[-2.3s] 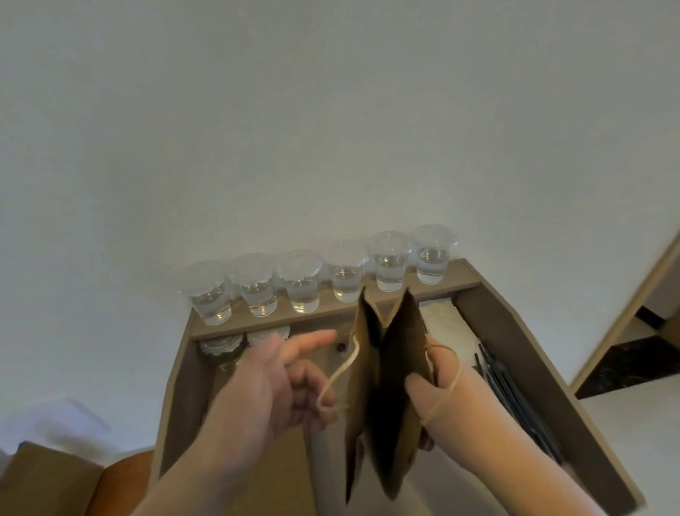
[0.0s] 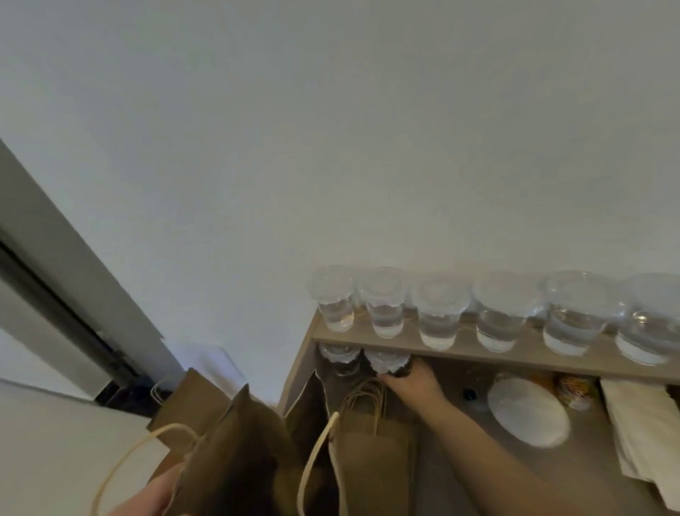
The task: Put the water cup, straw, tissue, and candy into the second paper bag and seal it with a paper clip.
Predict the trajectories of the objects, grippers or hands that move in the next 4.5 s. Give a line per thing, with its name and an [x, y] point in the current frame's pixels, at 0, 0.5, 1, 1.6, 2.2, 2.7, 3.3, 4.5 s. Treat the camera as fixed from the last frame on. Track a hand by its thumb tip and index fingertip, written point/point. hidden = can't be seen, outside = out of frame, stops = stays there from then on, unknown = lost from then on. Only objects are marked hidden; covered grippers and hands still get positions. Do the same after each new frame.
brown paper bag with twine handles: hidden hidden [371, 474] outside outside outside outside [536, 514]
clear lidded water cup: hidden hidden [496, 493] outside outside outside stops

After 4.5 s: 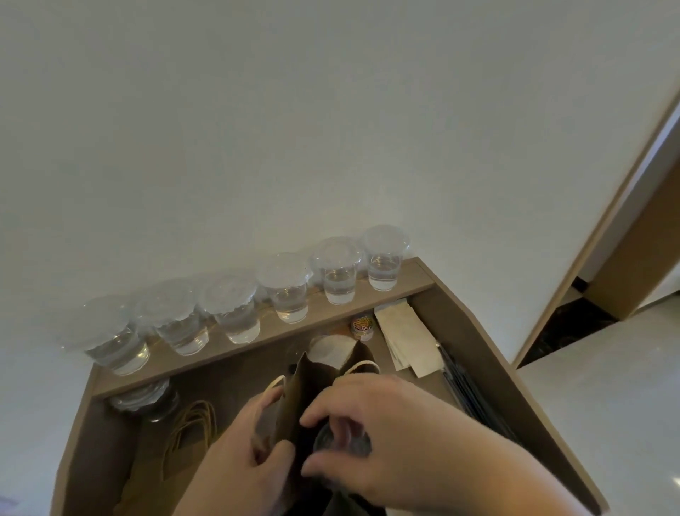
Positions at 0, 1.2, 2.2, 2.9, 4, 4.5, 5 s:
brown paper bag with twine handles: [324, 436] [338, 439] [344, 456] [344, 452] [338, 411] [348, 460] [361, 449]
black straw: hidden hidden hidden [311, 498] [319, 483] [336, 488] hidden
white folded tissue: [410, 336] [409, 322] [318, 444] [334, 431] stops
left hand: [300, 437]/[293, 383] [301, 430]/[297, 376] [289, 453]/[293, 381] [299, 442]/[298, 376] [311, 426]/[282, 361] [294, 487]/[271, 357] [304, 437]/[313, 404]
right hand: [303, 457]/[296, 423] [431, 308]/[419, 318] [356, 489]/[301, 442] [359, 362]/[338, 371] [307, 467]/[288, 454] unknown

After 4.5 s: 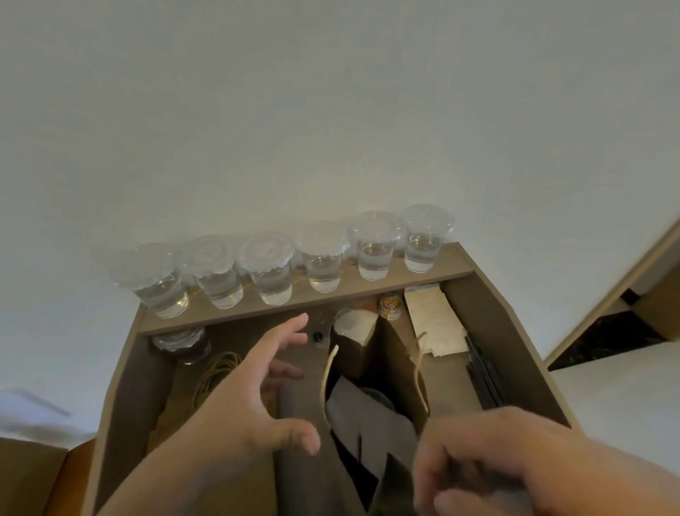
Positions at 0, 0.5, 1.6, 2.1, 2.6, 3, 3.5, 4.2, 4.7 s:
brown paper bag with twine handles: [374, 426] [381, 420] [379, 412] [372, 416] [378, 413] [384, 411] [380, 424] [377, 436] [377, 420]
left hand: [321, 440]/[306, 317] [327, 399]/[338, 370] [347, 412]/[336, 395] [326, 423]/[321, 390] unknown

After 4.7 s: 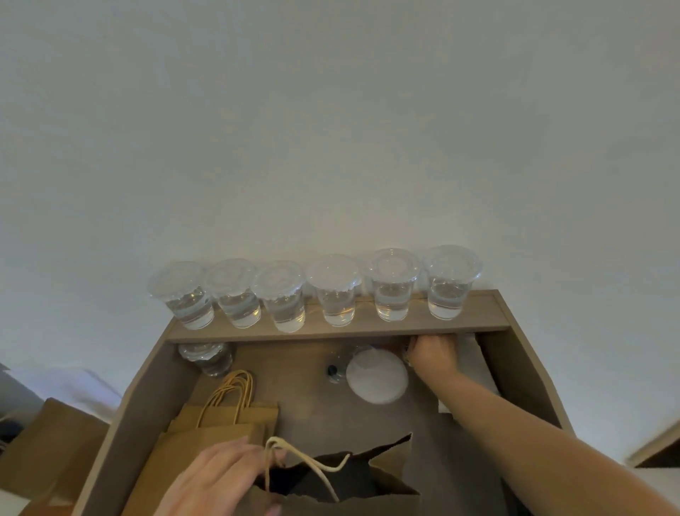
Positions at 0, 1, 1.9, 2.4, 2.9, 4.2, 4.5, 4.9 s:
brown paper bag with twine handles: [335, 484] [314, 498] [299, 504] outside outside outside stops
left hand: [288, 511]/[293, 488] [294, 394]/[300, 400] [291, 399]/[293, 393] outside/[297, 417] [303, 476]/[314, 462] [289, 472]/[296, 466] [291, 468]/[301, 459] [295, 468]/[295, 465]
right hand: [417, 332]/[416, 328] [305, 378]/[297, 391] [290, 385]/[291, 385] [319, 410]/[320, 410] [298, 466]/[305, 470] [296, 454]/[308, 457] [300, 452]/[294, 450] [296, 456]/[302, 458]

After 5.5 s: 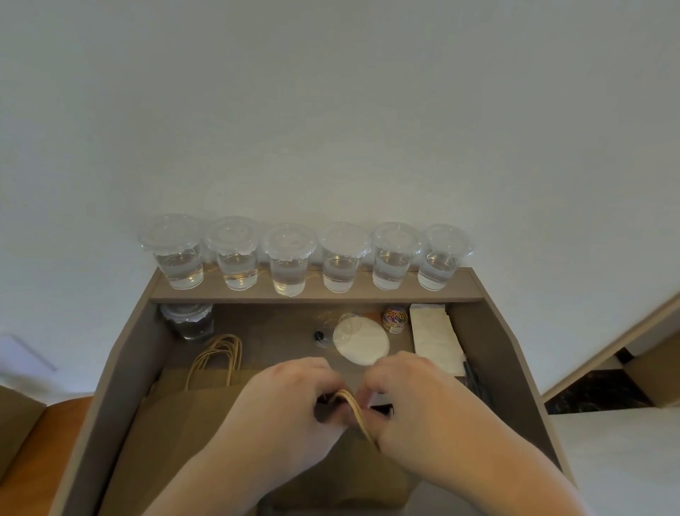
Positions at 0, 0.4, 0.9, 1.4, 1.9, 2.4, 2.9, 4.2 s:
brown paper bag with twine handles: [342, 466] [341, 466] [345, 468] [345, 470] [350, 462] [348, 467] [352, 455] [356, 468]
left hand: [357, 410]/[356, 405] [359, 406]/[347, 409] [357, 409]/[353, 407] [356, 416]/[354, 411] [354, 409]/[354, 401] [368, 417]/[359, 400] [352, 410]/[356, 400] [372, 402]/[358, 406]
right hand: [347, 412]/[349, 413] [342, 401]/[350, 405] [350, 407]/[354, 405] [349, 407]/[358, 408] [374, 386]/[384, 391] [363, 408]/[367, 404] [452, 400]/[448, 398] [365, 401]/[373, 404]

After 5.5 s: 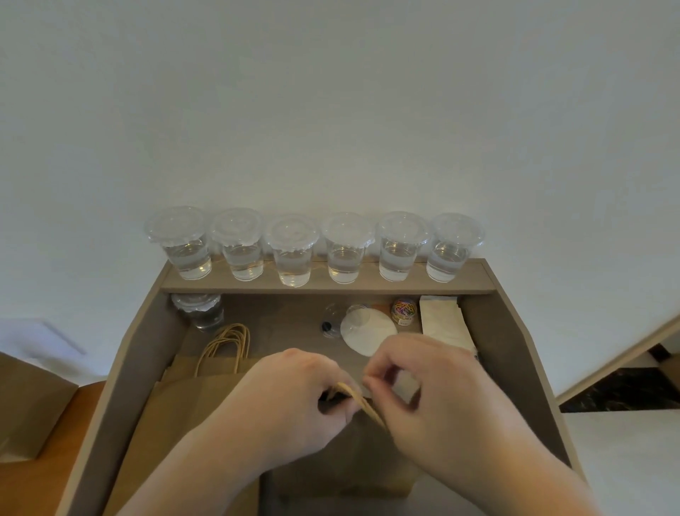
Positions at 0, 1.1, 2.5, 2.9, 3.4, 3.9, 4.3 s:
brown paper bag with twine handles: [342, 457] [340, 461] [341, 425] [372, 434] outside hidden hidden
yellow paper clip: hidden hidden [359, 365] [379, 383] [403, 491] hidden hidden
left hand: [360, 398]/[366, 389] [364, 399]/[362, 399] [317, 378]/[310, 340] [323, 384]/[328, 381] outside unknown
right hand: [367, 384]/[370, 389] [361, 395]/[364, 397] [403, 389]/[389, 356] [421, 392]/[395, 367] [454, 458]/[401, 471] unknown

